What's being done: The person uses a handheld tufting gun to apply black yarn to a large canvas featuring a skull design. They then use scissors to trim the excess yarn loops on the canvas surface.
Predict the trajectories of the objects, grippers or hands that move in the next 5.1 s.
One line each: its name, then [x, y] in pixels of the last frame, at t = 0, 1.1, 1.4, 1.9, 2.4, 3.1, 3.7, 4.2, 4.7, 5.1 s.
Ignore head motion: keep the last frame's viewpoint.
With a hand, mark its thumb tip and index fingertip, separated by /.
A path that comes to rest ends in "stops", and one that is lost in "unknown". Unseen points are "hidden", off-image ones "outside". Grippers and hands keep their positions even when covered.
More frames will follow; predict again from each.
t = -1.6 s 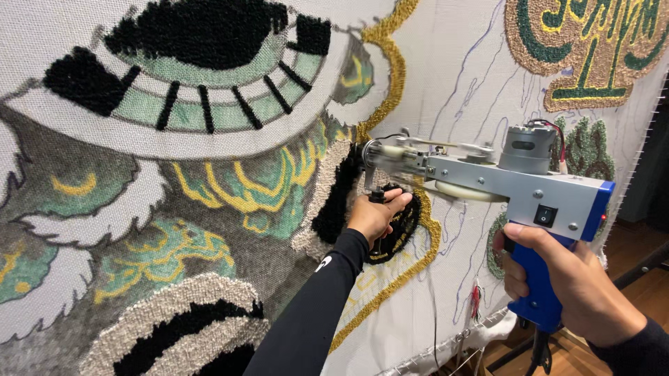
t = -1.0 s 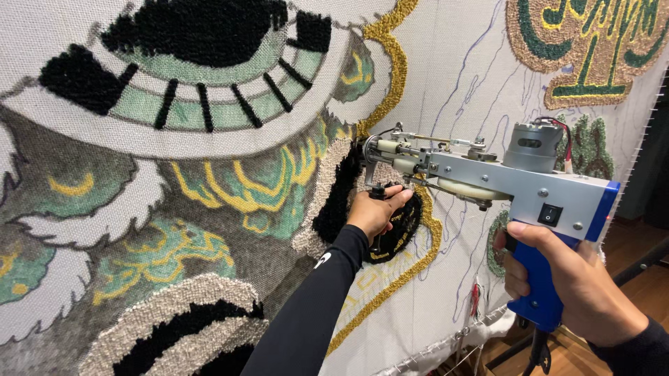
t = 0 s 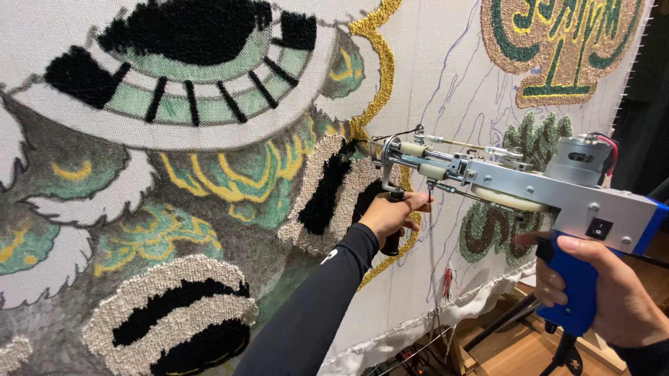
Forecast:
silver and blue tufting gun: [552, 194] [575, 194] [551, 187] [532, 184] [488, 178] [489, 182] [531, 174] [573, 192] [550, 194] [541, 191]
left hand: [427, 194]/[433, 199] [439, 208]/[446, 213] [425, 218]/[420, 221] [417, 213]/[415, 217] [390, 191]/[388, 196] [384, 188]/[385, 193] [410, 185]/[422, 185] [440, 200]/[425, 219] [428, 211]/[429, 216] [424, 209]/[423, 214]
right hand: [563, 241]/[523, 244] [590, 242]/[544, 249] [564, 234]/[528, 242] [544, 228]/[510, 238] [484, 221]/[464, 234] [483, 218]/[468, 238] [541, 219]/[509, 227] [589, 241]/[541, 242] [560, 238]/[522, 244] [553, 234]/[516, 242]

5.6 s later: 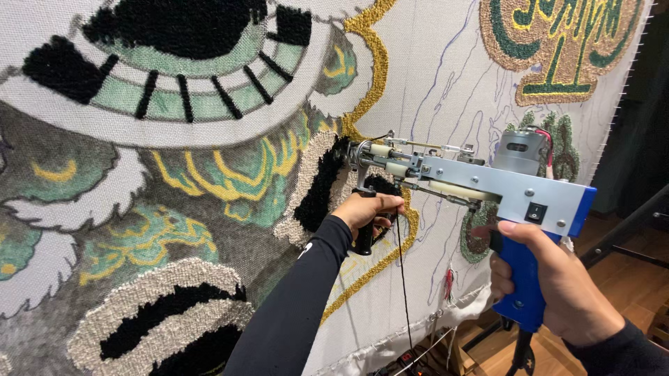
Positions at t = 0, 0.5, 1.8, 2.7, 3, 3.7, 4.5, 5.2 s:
silver and blue tufting gun: [502, 186] [476, 185] [481, 180] [557, 198] [535, 194] [495, 185] [475, 183] [489, 188]
left hand: [398, 199]/[399, 209] [383, 198]/[384, 204] [378, 187]/[373, 196] [427, 210]/[423, 212] [418, 208]/[420, 208] [394, 194]/[397, 198] [376, 186]/[376, 195] [389, 194]/[391, 195]
right hand: [508, 227]/[480, 240] [476, 225]/[458, 236] [477, 217]/[463, 238] [572, 243]/[527, 249] [549, 240]/[513, 248] [501, 227]/[477, 233] [476, 223]/[476, 238] [490, 229]/[485, 249]

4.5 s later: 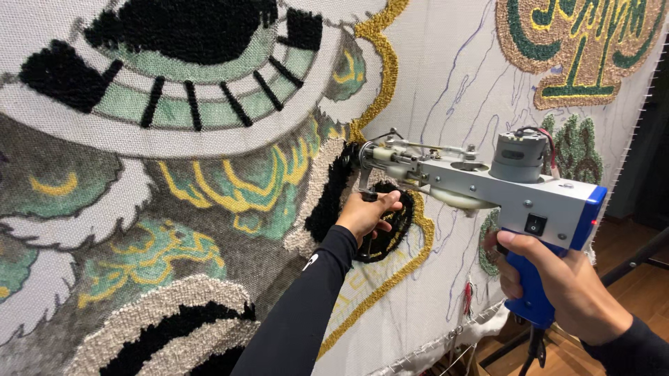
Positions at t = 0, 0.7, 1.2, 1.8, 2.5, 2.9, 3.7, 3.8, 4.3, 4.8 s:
silver and blue tufting gun: [504, 192] [520, 198] [575, 212] [563, 212] [515, 198] [503, 194] [507, 190] [507, 190] [522, 197] [586, 212]
left hand: [395, 193]/[394, 202] [409, 202]/[410, 202] [434, 212]/[435, 218] [433, 221]/[429, 228] [409, 201]/[409, 206] [400, 195]/[400, 200] [400, 189]/[399, 194] [401, 188]/[400, 194] [413, 200]/[411, 190] [438, 203]/[442, 210]
right hand: [507, 237]/[506, 252] [523, 243]/[516, 264] [587, 261]/[539, 262] [576, 262]/[534, 264] [521, 241]/[495, 249] [508, 234]/[505, 255] [504, 230]/[497, 249] [505, 231]/[497, 248] [527, 240]/[506, 251] [600, 261]/[551, 262]

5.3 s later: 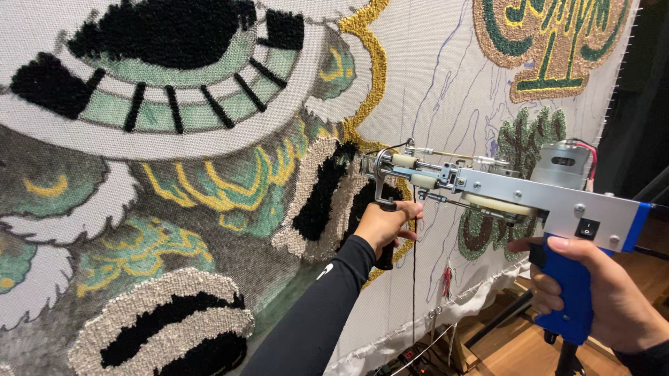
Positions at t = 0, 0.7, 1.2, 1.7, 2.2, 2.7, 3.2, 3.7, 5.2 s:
silver and blue tufting gun: [539, 198] [509, 190] [488, 188] [490, 189] [480, 186] [479, 183] [486, 184] [504, 187] [527, 203]
left hand: [418, 206]/[419, 211] [402, 199]/[403, 205] [391, 205]/[391, 209] [388, 214]/[386, 215] [385, 191]/[386, 194] [382, 189]/[384, 193] [383, 189]/[388, 190] [402, 197]/[400, 189] [419, 209]/[415, 208]
right hand: [553, 242]/[515, 247] [520, 232]/[490, 243] [489, 229]/[470, 241] [490, 229]/[473, 243] [480, 226]/[471, 242] [475, 222]/[465, 241] [484, 224]/[470, 242] [510, 230]/[502, 252] [540, 245]/[504, 252]

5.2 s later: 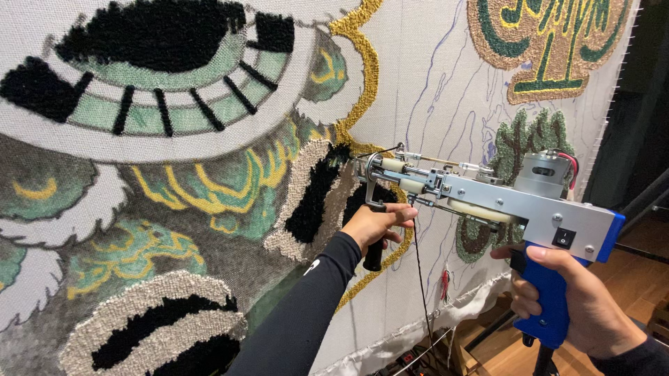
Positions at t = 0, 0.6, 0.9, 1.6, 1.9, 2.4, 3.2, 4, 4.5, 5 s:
silver and blue tufting gun: [521, 206] [525, 208] [525, 208] [492, 196] [474, 193] [480, 187] [487, 188] [543, 198] [554, 200] [528, 199]
left hand: [413, 212]/[411, 210] [414, 210]/[411, 208] [413, 211]/[410, 210] [396, 199]/[390, 209] [376, 201]/[369, 210] [373, 197]/[365, 209] [388, 191]/[379, 192] [427, 212]/[419, 196] [434, 213]/[433, 209] [421, 213]/[420, 209]
right hand: [533, 248]/[499, 255] [533, 253]/[503, 254] [535, 251]/[504, 256] [495, 240]/[486, 247] [475, 234]/[475, 247] [478, 228]/[471, 245] [489, 232]/[483, 245] [551, 246]/[525, 249] [563, 248]/[536, 251] [539, 245]/[512, 248]

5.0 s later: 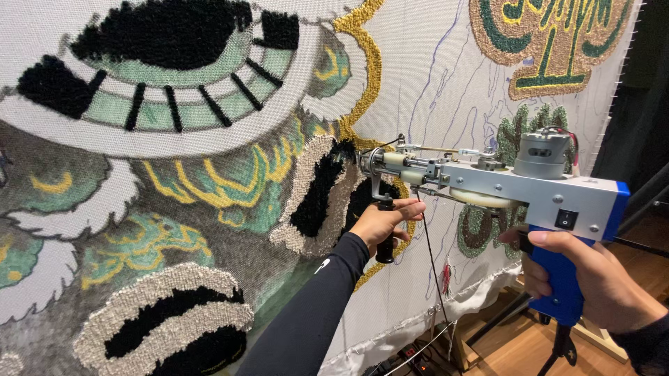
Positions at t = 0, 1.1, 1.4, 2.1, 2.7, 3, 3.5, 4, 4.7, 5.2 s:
silver and blue tufting gun: [523, 192] [478, 185] [476, 183] [477, 185] [521, 196] [557, 201] [551, 197] [568, 209] [549, 215] [545, 220]
left hand: [419, 207]/[419, 204] [394, 189]/[362, 200] [393, 190]/[395, 196] [393, 186]/[393, 196] [410, 196]/[416, 199] [433, 203]/[432, 208] [421, 200]/[396, 221] [364, 159]/[355, 160] [362, 163]/[353, 157] [353, 173]/[346, 173]
right hand: [533, 236]/[507, 240] [481, 223]/[485, 236] [478, 220]/[480, 233] [477, 221]/[484, 234] [528, 238]/[501, 239] [569, 248]/[533, 250] [564, 242]/[524, 250] [585, 258]/[544, 260] [561, 262]/[526, 263] [557, 267]/[524, 268]

